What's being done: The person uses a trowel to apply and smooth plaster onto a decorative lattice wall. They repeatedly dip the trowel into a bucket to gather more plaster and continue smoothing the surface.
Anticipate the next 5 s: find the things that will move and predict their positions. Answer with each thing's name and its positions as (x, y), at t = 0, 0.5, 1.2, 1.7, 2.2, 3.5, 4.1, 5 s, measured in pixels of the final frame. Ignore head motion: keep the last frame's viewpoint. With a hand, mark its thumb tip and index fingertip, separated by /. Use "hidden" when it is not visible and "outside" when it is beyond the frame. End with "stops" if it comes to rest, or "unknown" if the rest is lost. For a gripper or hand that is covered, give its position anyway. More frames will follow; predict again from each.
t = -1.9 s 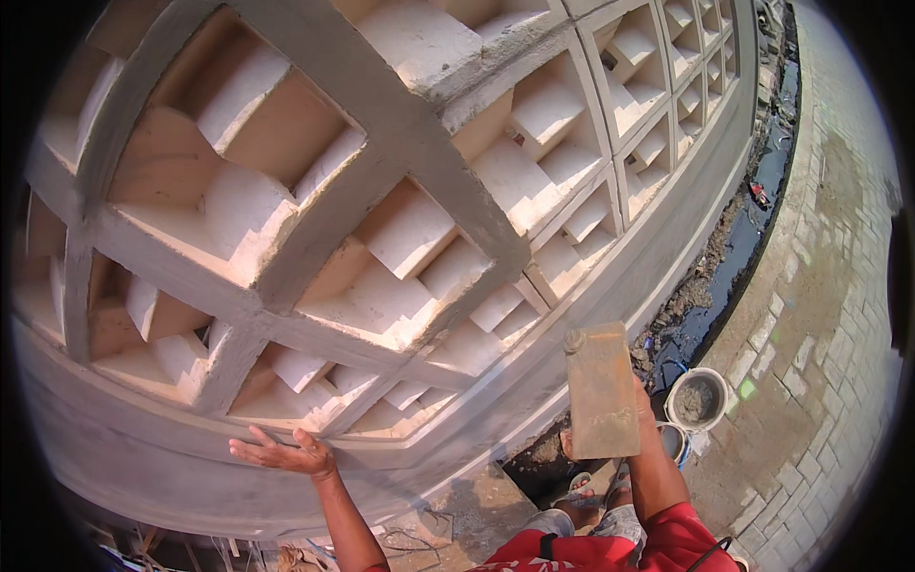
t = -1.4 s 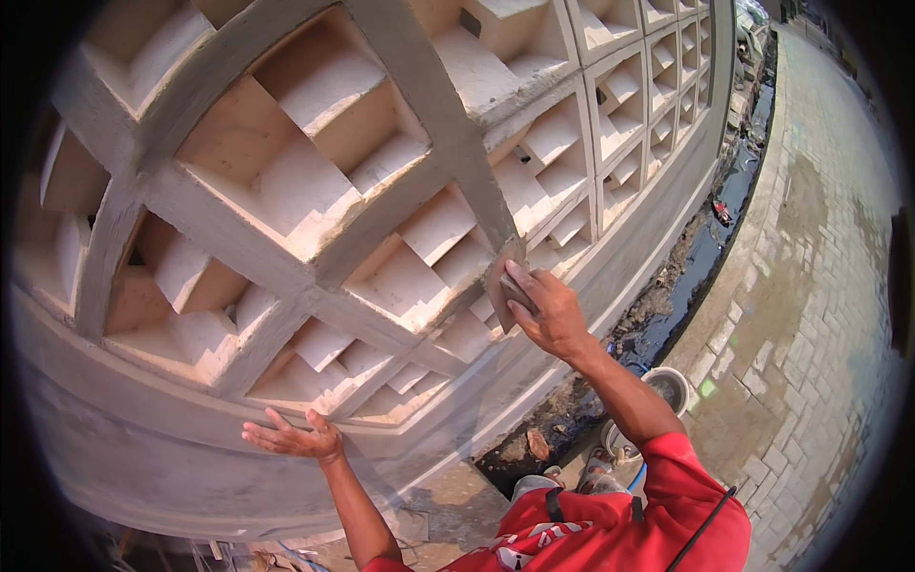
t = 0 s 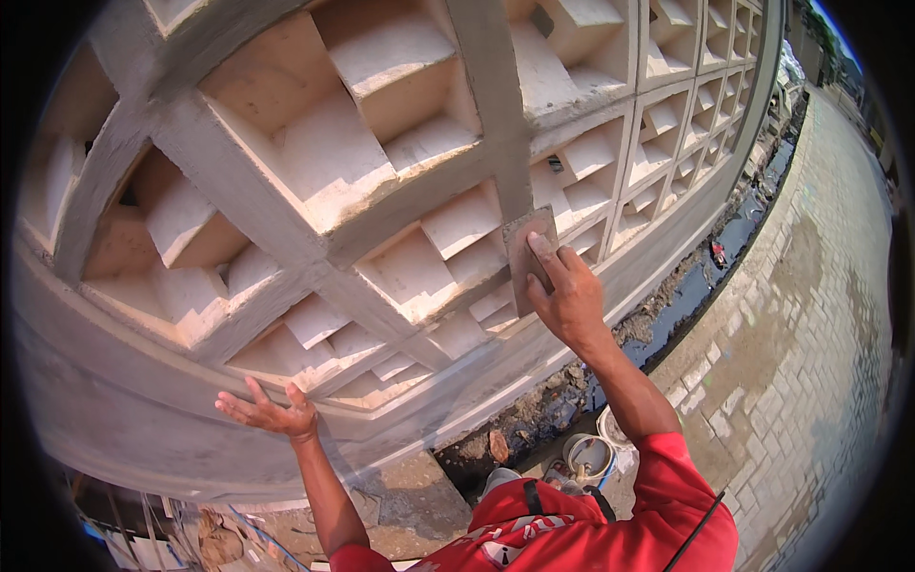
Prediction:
rectangular metal trowel with wooden handle: (532, 260) (535, 247) (529, 258) (529, 221) (529, 219) (583, 225) (581, 251) (612, 282)
right hand: (537, 285)/(535, 240) (539, 272)/(537, 224) (536, 282)/(530, 240) (535, 252)/(532, 202) (539, 247)/(530, 197) (603, 229)/(569, 193) (595, 251)/(555, 226) (622, 281)/(592, 250)

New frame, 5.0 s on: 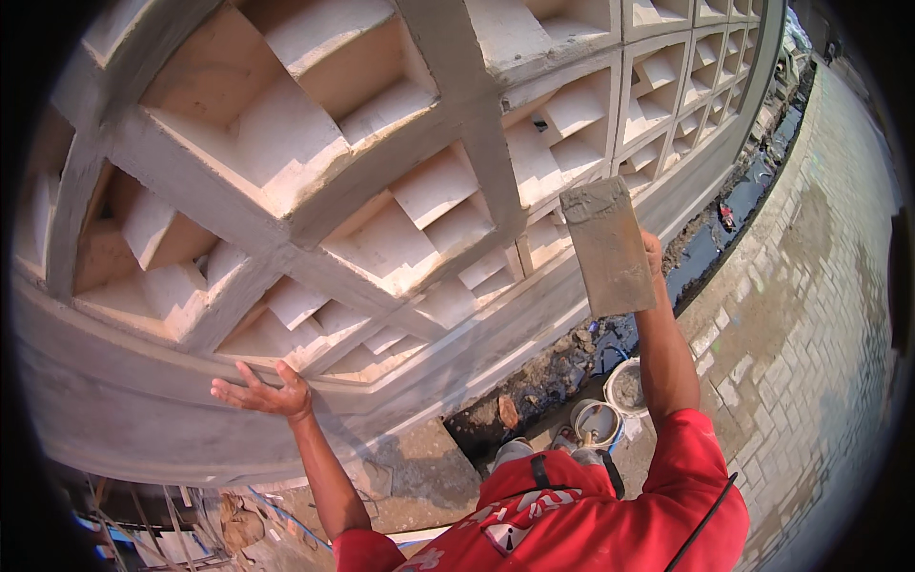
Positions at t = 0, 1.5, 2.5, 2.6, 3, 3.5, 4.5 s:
rectangular metal trowel with wooden handle: (608, 246) (442, 307) (377, 363) (403, 354) (387, 339) (395, 331) (471, 276)
left hand: (278, 361)/(236, 360) (286, 360)/(249, 353) stops
right hand: (618, 246)/(585, 212) (450, 327)/(448, 290) (387, 364)/(402, 326) (408, 356)/(426, 318) (395, 343)/(415, 307) (406, 334)/(427, 299) (468, 289)/(491, 253)

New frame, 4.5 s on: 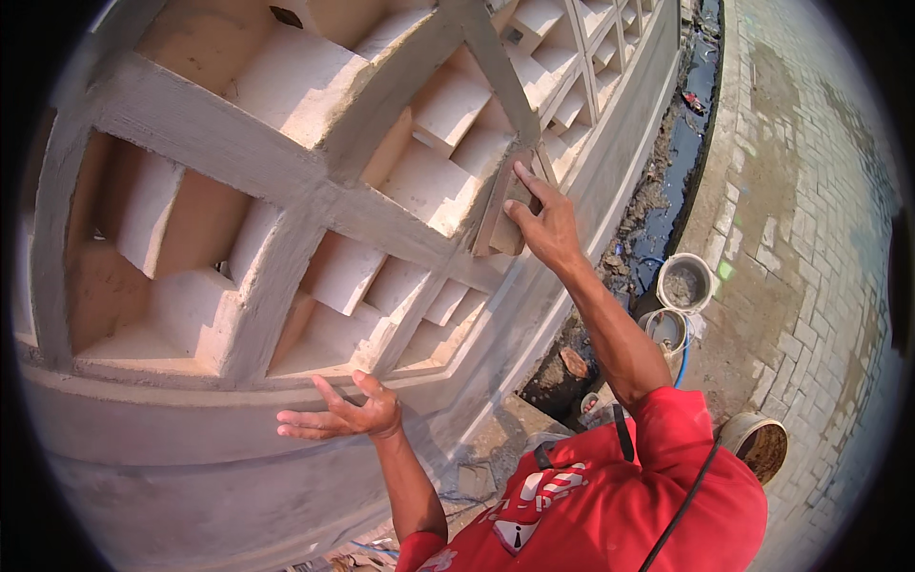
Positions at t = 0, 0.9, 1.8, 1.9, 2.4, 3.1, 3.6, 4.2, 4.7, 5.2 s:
rectangular metal trowel with wooden handle: (505, 204) (520, 216) (469, 265) (459, 310) (482, 305) (560, 184) (545, 214) (529, 277) (462, 295) (490, 314)
right hand: (508, 217)/(514, 176) (527, 216)/(531, 179) (478, 268)/(485, 229) (473, 298)/(476, 257) (494, 295)/(493, 254) (561, 160)/(541, 150) (553, 196)/(531, 183) (541, 266)/(518, 242) (473, 283)/(477, 248) (508, 308)/(492, 276)

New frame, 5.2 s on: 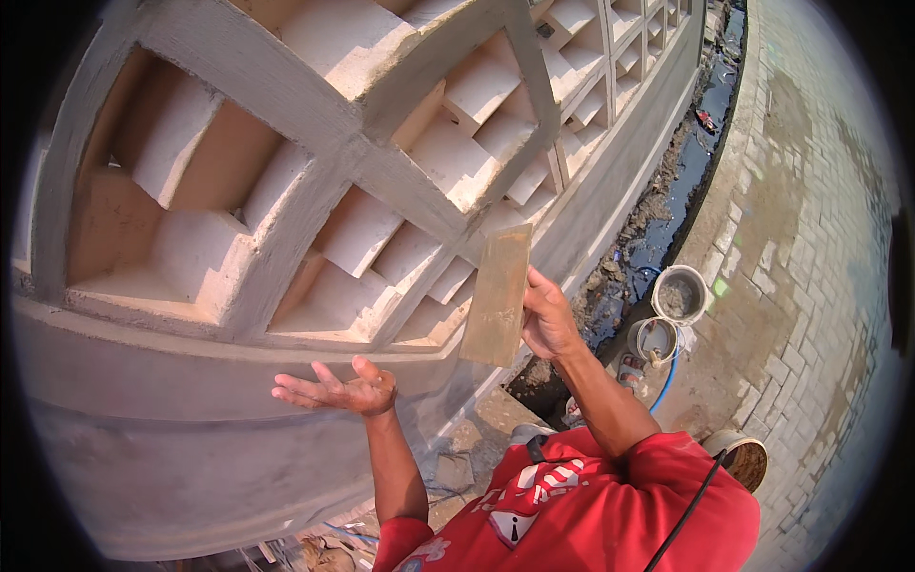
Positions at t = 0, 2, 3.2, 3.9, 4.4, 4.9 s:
rectangular metal trowel with wooden handle: (496, 295) (676, 351) (436, 262) (453, 312) (448, 315) (452, 279)
left hand: (356, 359)/(311, 359) (324, 336)/(283, 334) (357, 378)/(306, 379) (360, 395)/(306, 395) unknown
right hand: (515, 290)/(501, 258) (686, 358)/(679, 352) (437, 274)/(463, 228) (459, 315)/(469, 266) (453, 327)/(457, 281) (459, 290)/(470, 244)

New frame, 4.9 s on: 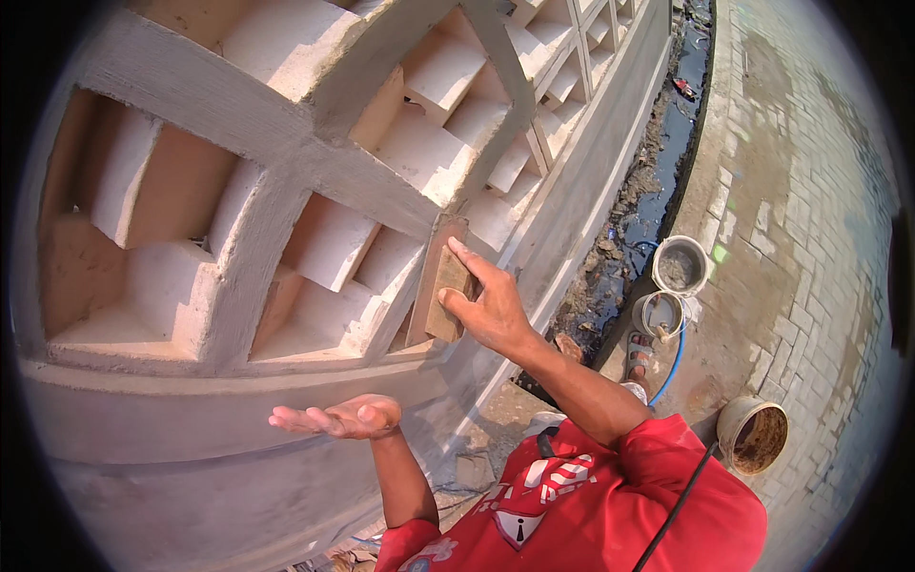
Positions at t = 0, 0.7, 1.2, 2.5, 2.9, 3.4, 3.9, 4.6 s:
rectangular metal trowel with wooden handle: (440, 282) (469, 272) (447, 266) (477, 307) (520, 202) (504, 206) (496, 238) (486, 268)
left hand: (363, 407)/(306, 410) (355, 405)/(299, 400) (357, 407)/(302, 399) (303, 400)/(245, 403) (308, 393)/(253, 397) (311, 392)/(265, 397) (312, 390)/(261, 386) (312, 387)/(262, 384)
right hand: (448, 292)/(454, 242) (477, 280)/(477, 232) (454, 276)/(461, 229) (497, 304)/(477, 257) (541, 204)/(524, 166) (525, 209)/(507, 170) (519, 240)/(498, 200) (510, 269)/(483, 230)

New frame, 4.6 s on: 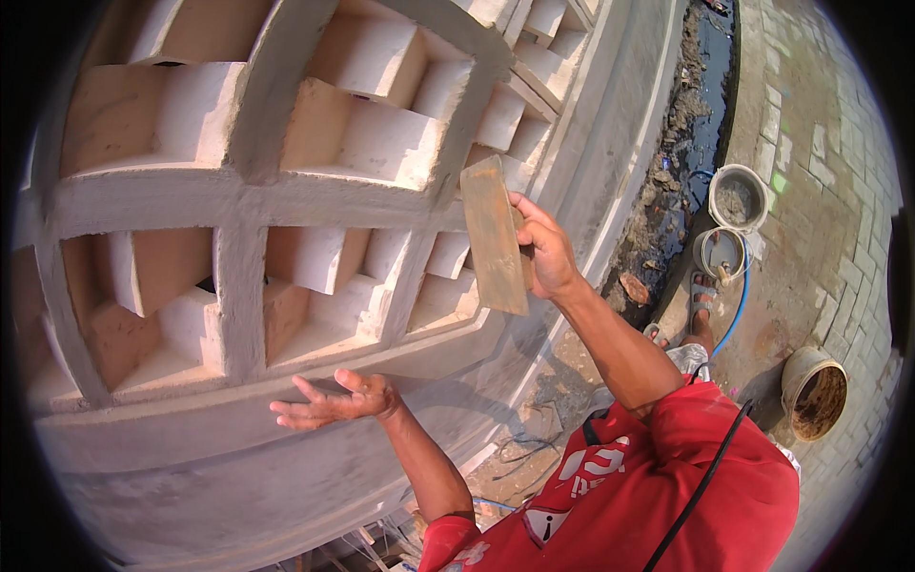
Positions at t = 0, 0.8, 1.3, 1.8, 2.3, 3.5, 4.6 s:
rectangular metal trowel with wooden handle: (493, 236) (519, 233) (545, 243) (475, 248) (436, 303) (476, 229) (554, 139)
left hand: (335, 373)/(292, 377) (340, 370)/(296, 374) (341, 370)/(300, 373) (342, 368)/(303, 370) (344, 373)/(305, 378) (348, 369)/(312, 374) unknown
right hand: (517, 234)/(486, 195) (533, 216)/(504, 202) (556, 223)/(529, 216) (491, 252)/(477, 203) (447, 311)/(438, 257) (488, 232)/(488, 182) (565, 139)/(551, 98)

